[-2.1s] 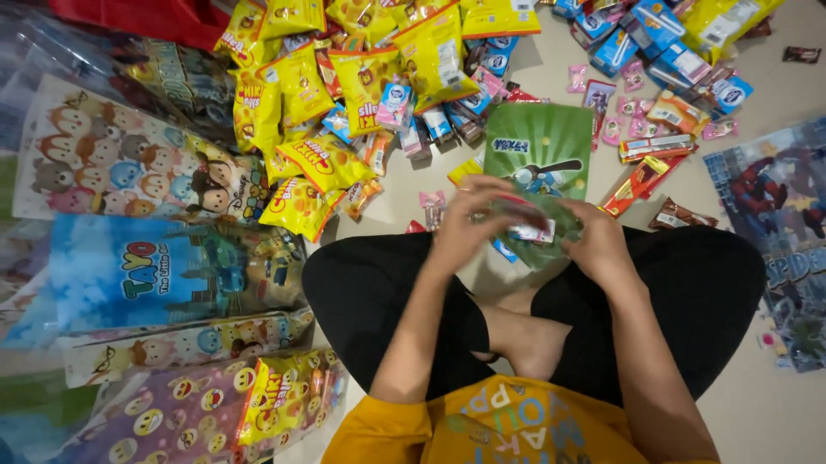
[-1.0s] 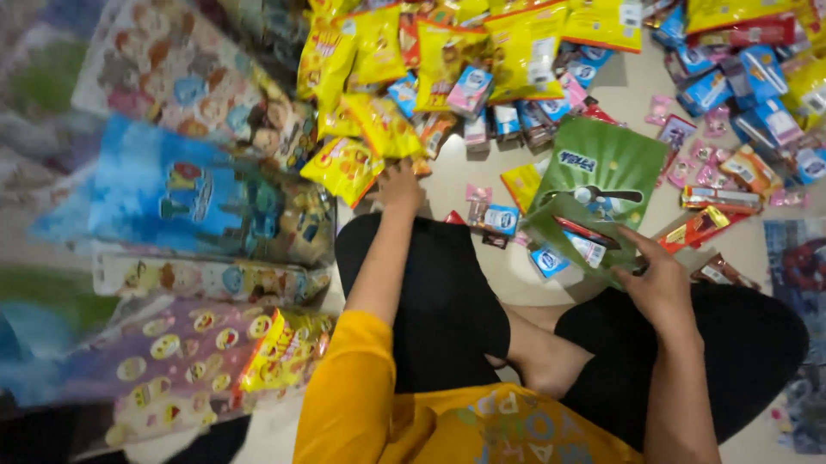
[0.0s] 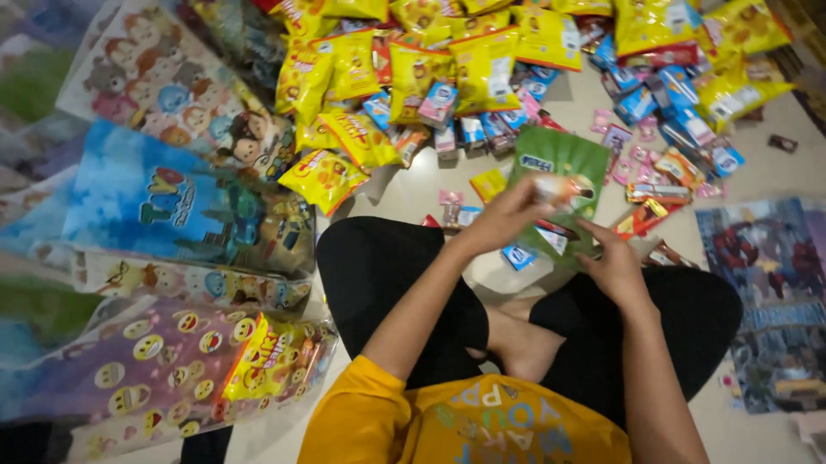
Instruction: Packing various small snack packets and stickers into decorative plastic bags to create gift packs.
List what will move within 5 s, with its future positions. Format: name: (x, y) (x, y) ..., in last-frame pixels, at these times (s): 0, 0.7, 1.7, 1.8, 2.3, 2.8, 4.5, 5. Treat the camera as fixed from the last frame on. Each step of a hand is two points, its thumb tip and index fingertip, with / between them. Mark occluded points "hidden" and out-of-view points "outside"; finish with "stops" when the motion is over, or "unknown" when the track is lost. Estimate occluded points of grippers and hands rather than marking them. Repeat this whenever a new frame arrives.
green Doraemon gift bag: (558, 187) (575, 187) (578, 181) (576, 182) (574, 180) (580, 173) hidden hidden
small orange and white snack packet: (558, 191) (555, 237) (547, 238) stops
long red and orange wafer packet: (644, 218) (644, 218) (650, 215) (660, 204) (555, 222) stops
left hand: (549, 209)/(549, 180) (518, 220)/(527, 207) (522, 229)/(542, 197) (523, 229)/(541, 197) (525, 230)/(538, 193) (527, 231)/(544, 196) unknown
right hand: (575, 258)/(575, 220) (587, 263)/(586, 224) (640, 214)/(649, 213) (646, 210)/(657, 205) (588, 218)/(589, 201) (622, 205)/(626, 188) (765, 169)/(768, 156) (776, 169)/(785, 167)

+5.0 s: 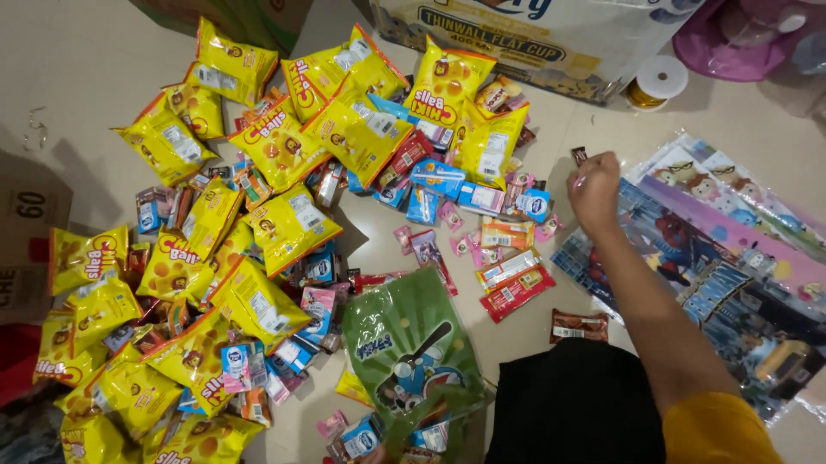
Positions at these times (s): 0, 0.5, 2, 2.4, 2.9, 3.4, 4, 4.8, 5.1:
green Doraemon gift bag: hidden (414, 371) (383, 407) (388, 393) (384, 402) (370, 357) (394, 386) (348, 460) outside
small dark brown candy packet: (580, 156) (573, 179) hidden hidden hidden hidden hidden hidden hidden
yellow Chiki Balls snack bag: (206, 441) (206, 441) (206, 441) (206, 441) outside (399, 414) (434, 411) (389, 427) hidden
right hand: (581, 171)/(584, 170) (579, 183)/(578, 182) (456, 411)/(455, 400) (465, 442)/(453, 408) (464, 456)/(452, 418) (478, 438)/(467, 405) (469, 453)/(465, 401) outside/(435, 426) outside

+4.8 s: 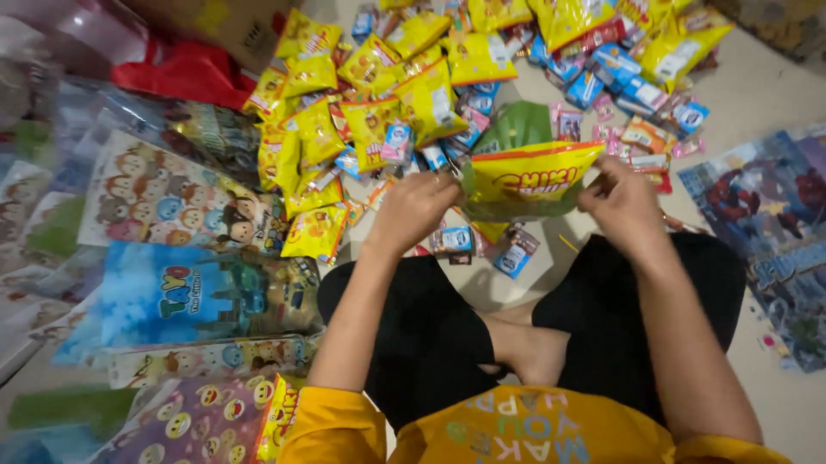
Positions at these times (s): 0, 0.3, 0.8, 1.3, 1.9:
green Doraemon gift bag: (523, 148) (513, 154) (499, 155) (425, 114) (215, 396)
left hand: (457, 194)/(454, 199) (414, 146)/(424, 156) (431, 114)/(424, 124) unknown
right hand: (579, 198)/(576, 172) (601, 134)/(575, 72) (637, 69)/(641, 35) (464, 217)/(446, 220) (361, 387)/(354, 396)

